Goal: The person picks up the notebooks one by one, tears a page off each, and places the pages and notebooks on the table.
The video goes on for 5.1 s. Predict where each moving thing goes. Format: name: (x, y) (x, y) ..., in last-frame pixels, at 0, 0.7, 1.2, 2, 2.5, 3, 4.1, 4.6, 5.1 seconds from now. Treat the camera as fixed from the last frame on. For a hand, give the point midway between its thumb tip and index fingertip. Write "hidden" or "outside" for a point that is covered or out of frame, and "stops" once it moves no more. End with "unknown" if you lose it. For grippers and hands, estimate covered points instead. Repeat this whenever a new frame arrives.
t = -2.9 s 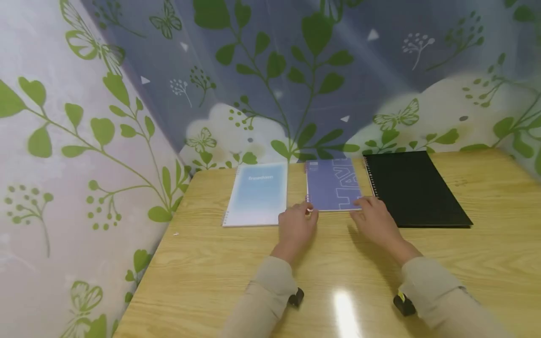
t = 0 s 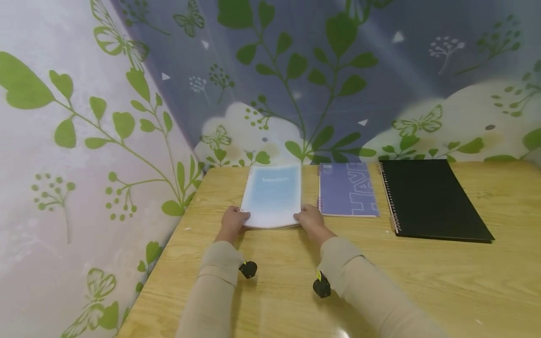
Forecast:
light blue spiral notebook: (273, 196) (266, 214) (262, 236) (261, 236) (261, 235) (262, 236) (257, 237) stops
left hand: (248, 210) (236, 227) (229, 248) (228, 250) (270, 262) (244, 243) (167, 252) (182, 253) (190, 250)
right hand: (297, 208) (287, 232) (284, 263) (291, 258) (287, 252) (282, 253) (281, 259) stops

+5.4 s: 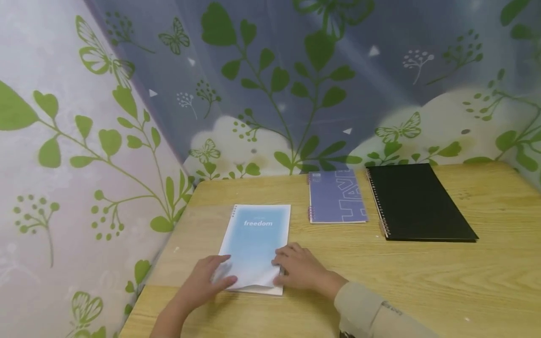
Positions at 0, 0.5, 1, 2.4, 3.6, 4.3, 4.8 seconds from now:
light blue spiral notebook: (251, 247) (251, 247) (249, 248) (223, 246) stops
white lined page: hidden (264, 267) (264, 267) (264, 267) (246, 245) (256, 244) (260, 240)
left hand: (233, 262) (238, 271) (216, 261) (196, 257) (221, 232) (231, 217) (231, 219)
right hand: (273, 265) (273, 241) (275, 259) unknown

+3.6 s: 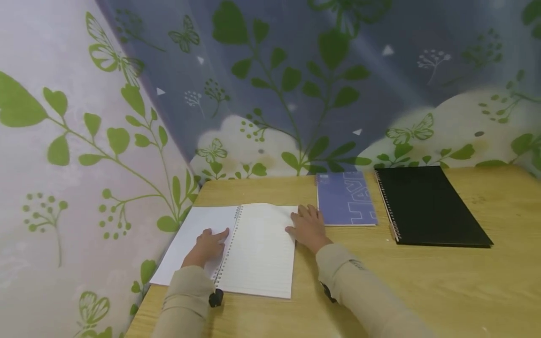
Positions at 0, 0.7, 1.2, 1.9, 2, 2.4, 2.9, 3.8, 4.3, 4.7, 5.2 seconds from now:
white lined page: (260, 249) (272, 248) (277, 245) (275, 247) (276, 247) (277, 250) (284, 249) (288, 252) stops
left hand: (228, 233) (238, 218) (238, 220) (237, 220) (237, 219) (236, 218) (236, 218) (239, 215) (241, 219) stops
right hand: (288, 219) (290, 224) (292, 228) (292, 230) (292, 231) (294, 230) (291, 249) (296, 265) (296, 266) stops

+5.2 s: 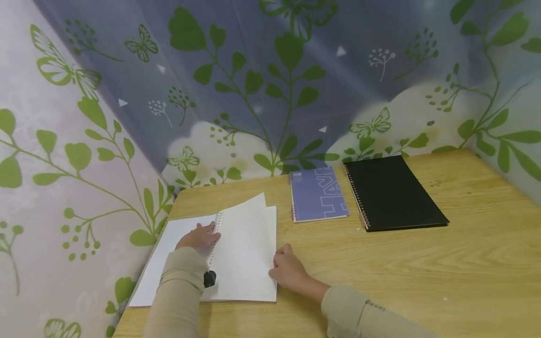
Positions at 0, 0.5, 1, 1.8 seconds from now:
white lined page: (241, 248) (242, 246) (245, 248) (250, 241)
right hand: (275, 268) (276, 267) (280, 262) (284, 246)

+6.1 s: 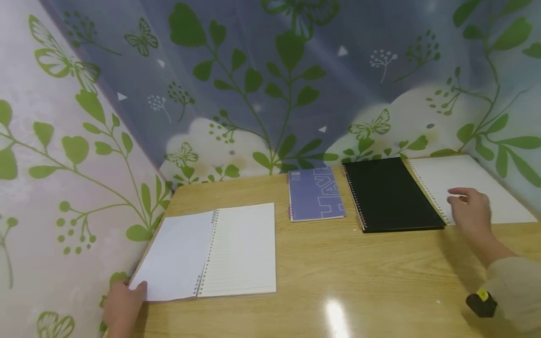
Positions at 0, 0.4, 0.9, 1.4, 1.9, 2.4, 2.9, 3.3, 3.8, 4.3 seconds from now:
light blue spiral notebook: (210, 252) (209, 251) (209, 251) (207, 251) (207, 248) (209, 247) (219, 246) (233, 247) (237, 244) (239, 242)
left hand: (143, 280) (137, 275) (135, 269) (154, 260) (173, 260) (182, 263) (194, 263) (205, 253) (219, 256) (237, 265)
right hand: (431, 192) (342, 221) (285, 264) (276, 272) (276, 270) (275, 270) (275, 269) (267, 258) (243, 227) (257, 229)

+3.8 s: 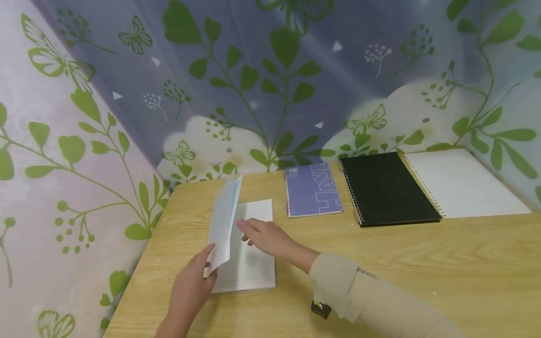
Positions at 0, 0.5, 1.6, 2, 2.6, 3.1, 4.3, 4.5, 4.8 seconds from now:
left hand: (218, 253) (235, 262) (250, 270) (247, 268) (264, 218) (283, 200) (294, 203) stops
right hand: (240, 224) (255, 225) (267, 255) (263, 253) (318, 201) (332, 195) (334, 202) (334, 201) (334, 196)

